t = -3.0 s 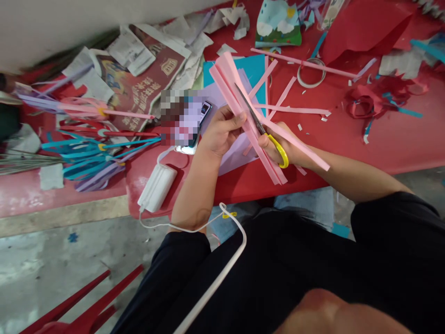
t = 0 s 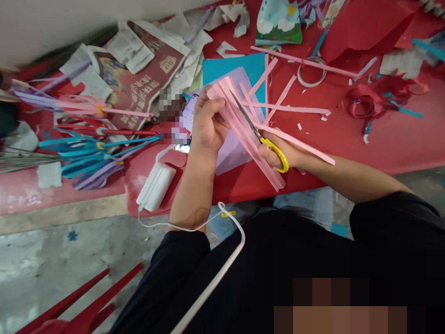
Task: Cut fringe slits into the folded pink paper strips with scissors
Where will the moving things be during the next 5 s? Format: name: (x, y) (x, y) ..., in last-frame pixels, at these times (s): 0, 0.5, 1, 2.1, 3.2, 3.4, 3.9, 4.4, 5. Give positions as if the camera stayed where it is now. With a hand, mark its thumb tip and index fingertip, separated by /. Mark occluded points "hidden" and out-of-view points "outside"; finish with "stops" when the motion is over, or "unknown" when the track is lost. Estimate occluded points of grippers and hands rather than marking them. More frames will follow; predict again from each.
yellow-handled scissors: (260, 137) (261, 137) (260, 136) (260, 137) (261, 133) (262, 132) (266, 131) (269, 123) (270, 117)
folded pink paper: (245, 130) (244, 128) (243, 126) (242, 126) (251, 135) (252, 138) (252, 138) (253, 139) (246, 128)
left hand: (221, 92)/(214, 106) (214, 89)/(212, 101) (214, 93)/(210, 95) (213, 88)/(206, 95) (231, 90)/(220, 96) (237, 92)/(220, 92) (235, 97)/(217, 88) (235, 94)/(221, 84) (234, 105)/(232, 97)
right hand: (253, 152)/(250, 149) (257, 145)/(262, 153) (255, 146)/(252, 152) (250, 150)/(260, 147) (254, 146)/(256, 146) unknown

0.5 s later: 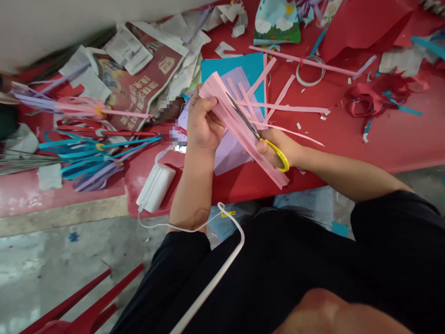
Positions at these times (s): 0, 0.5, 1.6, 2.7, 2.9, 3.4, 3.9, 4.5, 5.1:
yellow-handled scissors: (260, 137) (259, 136) (259, 137) (260, 133) (261, 132) (265, 130) (268, 123) (269, 117) (269, 117)
folded pink paper: (243, 128) (242, 126) (241, 126) (250, 135) (251, 137) (251, 138) (252, 139) (245, 128) (247, 130)
left hand: (213, 90)/(211, 101) (213, 93)/(208, 95) (212, 88)/(204, 95) (229, 90)/(218, 96) (235, 92)/(218, 92) (233, 97)/(215, 88) (234, 94)/(220, 84) (233, 105)/(230, 97) (227, 100)/(227, 92)
right hand: (255, 145)/(261, 153) (254, 146)/(251, 152) (249, 150)/(259, 147) (253, 146)/(256, 146) unknown

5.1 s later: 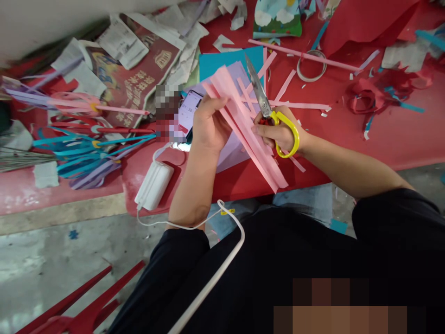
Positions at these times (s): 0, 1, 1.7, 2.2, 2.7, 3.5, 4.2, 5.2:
yellow-handled scissors: (269, 113) (258, 136) (257, 139) (257, 138) stops
folded pink paper: (246, 127) (164, 81) (155, 76) (175, 68) (183, 69) (182, 69) (192, 70) (199, 70)
left hand: (226, 96)/(226, 87) (154, 74)/(155, 81) (179, 76)/(163, 81) (212, 95)/(188, 76) (215, 104)/(196, 71) (215, 101)/(198, 74) (226, 107)/(214, 81) (230, 106)/(219, 81)
right hand: (246, 130)/(259, 132) (257, 160)/(252, 152) (251, 162)/(255, 152) (250, 159)/(255, 151) (246, 149)/(258, 152) (246, 153)/(255, 154) (244, 153)/(258, 150) (248, 151)/(254, 153)

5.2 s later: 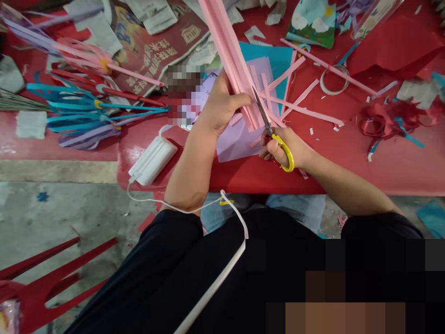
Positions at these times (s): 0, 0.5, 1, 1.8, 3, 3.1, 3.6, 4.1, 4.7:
yellow-handled scissors: (271, 134) (275, 131) (275, 131) (276, 130) (278, 126) (278, 126) (274, 131) (277, 130) (278, 130)
folded pink paper: (232, 56) (242, 63) (242, 64) (246, 70) (255, 76) (254, 76) (244, 75) (250, 79) (251, 79)
left hand: (251, 99)/(247, 72) (259, 106)/(257, 80) (258, 103)/(256, 81) (260, 95)/(255, 83) (269, 104)/(265, 92) (269, 106)/(265, 90) (250, 83)/(247, 72) (259, 91)/(259, 83) (260, 92)/(258, 86)
right hand: (265, 145)/(264, 150) (264, 139)/(266, 147) (263, 137)/(270, 148) (268, 140)/(267, 155) (269, 128)/(272, 146) (269, 129)/(271, 146) (268, 139)/(267, 146) (270, 142)/(277, 146) (266, 135)/(276, 142)

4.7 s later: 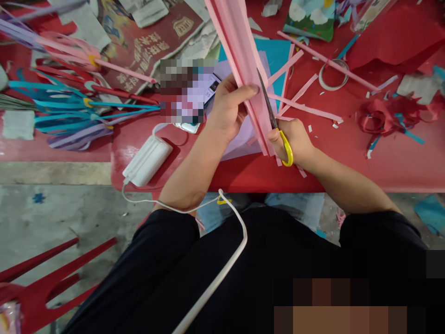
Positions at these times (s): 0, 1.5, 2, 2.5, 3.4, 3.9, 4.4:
folded pink paper: (247, 74) (247, 79) (246, 80) (252, 85) (249, 97) (259, 108) (261, 112)
left hand: (256, 89)/(254, 82) (255, 85)/(252, 78) (255, 87)/(258, 83) (263, 89)/(259, 95) (249, 78)/(246, 79) (260, 90)/(255, 95) (266, 91)/(260, 100)
right hand: (263, 134)/(273, 140) (261, 143)/(276, 141) (259, 138)/(277, 141) (267, 146)/(271, 139) (261, 150)/(273, 144) (263, 141)/(275, 142) unknown

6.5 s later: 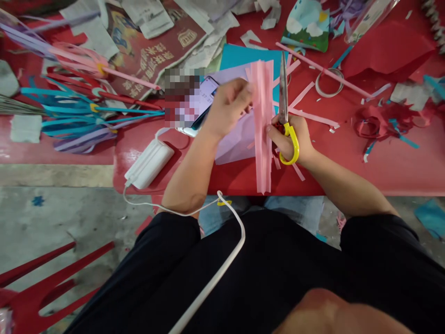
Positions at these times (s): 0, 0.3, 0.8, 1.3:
yellow-handled scissors: (286, 122) (291, 119) (293, 119) (293, 116)
left hand: (246, 75)/(244, 95) (215, 88)/(212, 87) (200, 81)/(196, 76) (206, 92)/(202, 85)
right hand: (258, 125)/(273, 131) (262, 119)/(277, 128) (264, 117)/(279, 127) (266, 115)/(279, 126)

